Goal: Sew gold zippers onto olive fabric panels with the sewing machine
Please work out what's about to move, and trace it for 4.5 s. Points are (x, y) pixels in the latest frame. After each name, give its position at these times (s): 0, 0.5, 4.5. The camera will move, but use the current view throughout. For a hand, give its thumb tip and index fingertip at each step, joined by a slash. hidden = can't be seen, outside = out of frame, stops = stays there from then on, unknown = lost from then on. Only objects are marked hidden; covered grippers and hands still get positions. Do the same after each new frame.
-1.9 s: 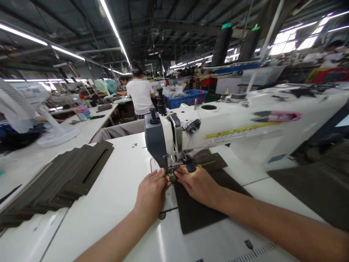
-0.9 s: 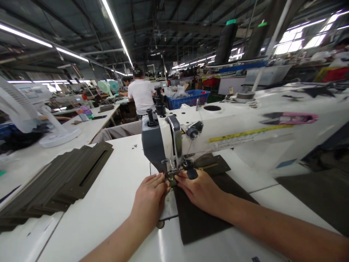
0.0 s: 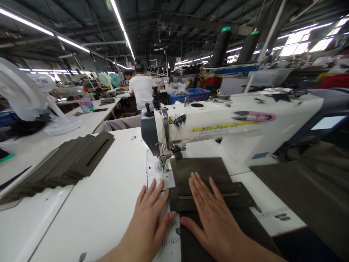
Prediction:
olive fabric panel with framed zipper: (210, 204) (208, 258) hidden
left hand: (169, 213)/(172, 190) (157, 261)/(155, 220) (168, 247)/(172, 215)
right hand: (183, 217)/(187, 182) outside/(174, 230) (234, 217)/(230, 223)

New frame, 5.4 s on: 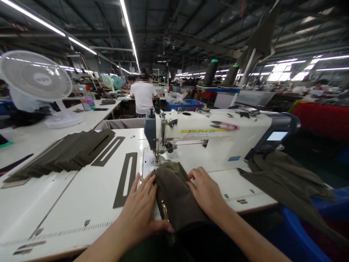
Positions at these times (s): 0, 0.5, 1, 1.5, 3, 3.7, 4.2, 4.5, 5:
olive fabric panel with gold zipper: (177, 196) (184, 194) (184, 195) (185, 194) (184, 195) (180, 199) (179, 196) (179, 195) (181, 199)
slotted olive zipper frame piece: (127, 178) (127, 178) (127, 178) (127, 178) (127, 178) (127, 178) (127, 178) (133, 194) (139, 192)
left hand: (175, 233)/(161, 185) (175, 238)/(160, 180) (171, 226)/(159, 176) (171, 224)/(161, 177) (169, 228)/(159, 174) (155, 223)/(153, 177) (124, 246)/(131, 205) (128, 211)/(134, 194) (135, 184)/(145, 174)
right hand: (190, 183)/(190, 182) (198, 174)/(198, 177) (185, 159)/(186, 160) (182, 157)/(183, 156) (196, 182)/(197, 166) (164, 189)/(159, 174) (166, 180)/(159, 171) (165, 184)/(158, 174) (165, 193)/(158, 177)

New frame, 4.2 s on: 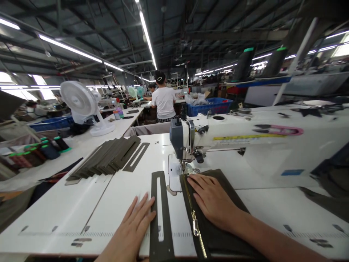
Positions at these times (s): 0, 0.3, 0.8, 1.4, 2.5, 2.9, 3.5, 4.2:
olive fabric panel with gold zipper: (214, 215) (214, 213) (217, 220) (217, 212) (219, 205) (216, 204) (212, 187) (211, 187)
slotted olive zipper frame piece: (160, 211) (161, 204) (169, 205) (192, 212) (191, 204) (191, 203) (191, 188) (191, 189)
left hand: outside/(161, 217) (158, 224)/(162, 204) (164, 194)/(174, 184) (182, 200)/(189, 196) (177, 199)/(189, 190) (181, 195)/(190, 190) (182, 181)/(190, 177) (186, 181)/(189, 177)
right hand: (196, 193)/(187, 181) (195, 198)/(186, 184) (196, 209)/(187, 188) (200, 205)/(187, 186) (197, 206)/(187, 184) (195, 204)/(184, 183) (196, 190)/(185, 174) (197, 190)/(186, 174)

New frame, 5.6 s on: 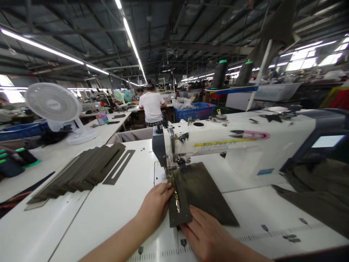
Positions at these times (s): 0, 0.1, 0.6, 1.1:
olive fabric panel with gold zipper: (200, 195) (200, 196) (200, 195) (196, 182)
slotted olive zipper frame piece: (177, 196) (177, 197) (176, 194) (175, 185)
left hand: (167, 199)/(176, 192) (167, 200)/(176, 192) (169, 201)/(176, 195) (169, 190)/(175, 186)
right hand: (186, 233)/(179, 227) (187, 235)/(178, 228) (185, 234)/(177, 230) (182, 212)/(176, 212)

